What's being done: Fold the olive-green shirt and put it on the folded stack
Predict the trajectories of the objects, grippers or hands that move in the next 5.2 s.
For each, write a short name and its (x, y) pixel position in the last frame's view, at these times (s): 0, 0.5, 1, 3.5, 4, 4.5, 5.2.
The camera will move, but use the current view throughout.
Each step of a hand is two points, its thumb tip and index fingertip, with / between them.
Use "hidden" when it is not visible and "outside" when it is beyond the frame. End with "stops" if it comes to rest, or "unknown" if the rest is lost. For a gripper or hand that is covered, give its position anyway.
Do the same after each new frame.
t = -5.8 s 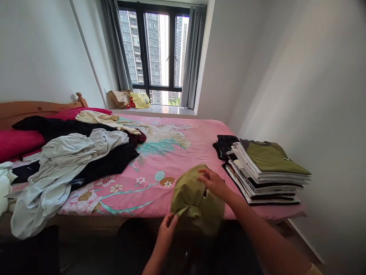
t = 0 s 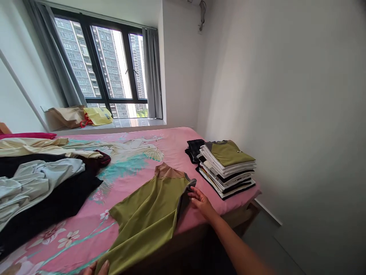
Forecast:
olive-green shirt with grey and tan sleeves: (150, 214) (147, 215) (152, 208) hidden hidden hidden (163, 222)
right hand: (193, 198)/(192, 189) (179, 197)/(174, 193) (187, 201)/(185, 200) unknown

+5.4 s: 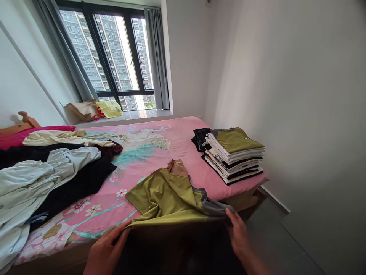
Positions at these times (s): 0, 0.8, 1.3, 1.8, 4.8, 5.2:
olive-green shirt with grey and tan sleeves: (168, 197) (170, 200) (171, 196) (169, 201) hidden (163, 218)
left hand: (129, 233)/(131, 224) (140, 238)/(139, 235) (151, 228)/(150, 224) (145, 231)/(145, 224) unknown
right hand: (226, 212)/(225, 210) (219, 210)/(220, 207) (202, 247)/(203, 242) (209, 213)/(198, 216) unknown

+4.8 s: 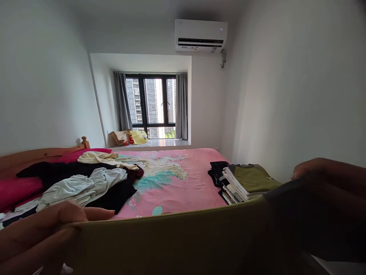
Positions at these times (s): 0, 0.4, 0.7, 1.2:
olive-green shirt with grey and tan sleeves: hidden (188, 233) (183, 182) (180, 203)

